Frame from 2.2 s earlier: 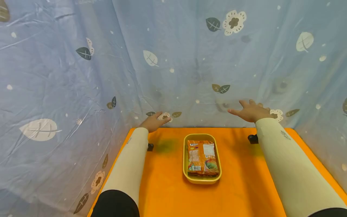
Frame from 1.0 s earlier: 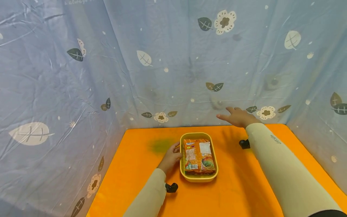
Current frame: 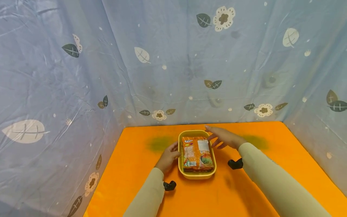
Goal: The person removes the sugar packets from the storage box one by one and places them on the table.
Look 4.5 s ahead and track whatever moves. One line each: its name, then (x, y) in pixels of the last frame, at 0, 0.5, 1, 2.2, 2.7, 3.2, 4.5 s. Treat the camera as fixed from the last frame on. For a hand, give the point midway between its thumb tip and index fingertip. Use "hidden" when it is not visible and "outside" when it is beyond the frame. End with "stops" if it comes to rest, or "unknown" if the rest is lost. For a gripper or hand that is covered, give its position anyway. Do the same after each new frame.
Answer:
orange candy packet: (197, 154) (197, 154) (195, 153) (195, 150) (202, 143) (209, 138) (227, 142)
right hand: (206, 129) (200, 139) (196, 145) (202, 142) (208, 135) (217, 131) (235, 136)

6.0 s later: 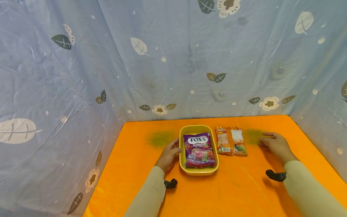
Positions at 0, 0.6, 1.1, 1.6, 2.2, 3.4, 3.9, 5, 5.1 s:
right hand: (264, 136) (262, 133) (249, 127) (231, 125) (216, 131) (197, 143) (199, 142) stops

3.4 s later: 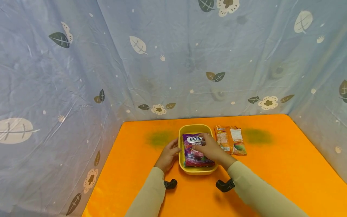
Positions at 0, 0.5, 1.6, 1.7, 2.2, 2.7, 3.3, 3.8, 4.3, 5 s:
purple Fox's candy packet: (198, 150) (196, 150) (196, 149) (196, 149) (196, 149) (196, 149) (196, 148) (197, 148) (198, 143) (202, 143)
right hand: (197, 142) (199, 142) (201, 141) (201, 140) (199, 142) (200, 142) (201, 142) (201, 141) (205, 137) (209, 135)

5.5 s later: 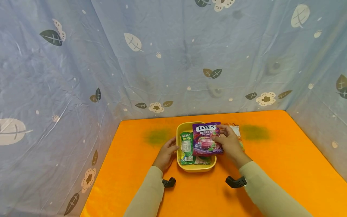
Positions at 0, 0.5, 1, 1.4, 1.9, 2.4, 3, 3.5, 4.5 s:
purple Fox's candy packet: (208, 139) (214, 136) (220, 134) (226, 133) (235, 134) (246, 134) (255, 135) (257, 139) (256, 140)
right hand: (215, 131) (223, 129) (229, 127) (236, 125) (244, 126) (256, 126) (265, 126) (266, 131) (271, 135)

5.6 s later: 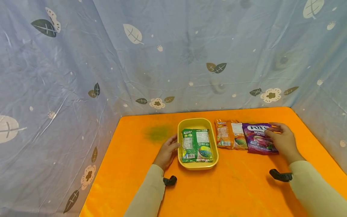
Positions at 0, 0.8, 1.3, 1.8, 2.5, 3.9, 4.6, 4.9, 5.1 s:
right hand: (271, 126) (249, 124) (236, 125) (226, 123) (211, 127) (201, 134) stops

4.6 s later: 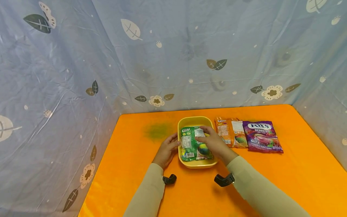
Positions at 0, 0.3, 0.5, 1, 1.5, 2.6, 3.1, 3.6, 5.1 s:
green candy packet: (196, 143) (195, 144) (195, 144) (195, 143) (195, 143) (195, 142) (195, 140) (197, 135) (226, 130)
right hand: (199, 132) (199, 133) (199, 134) (198, 135) (198, 135) (200, 134) (201, 131) (204, 128) (235, 122)

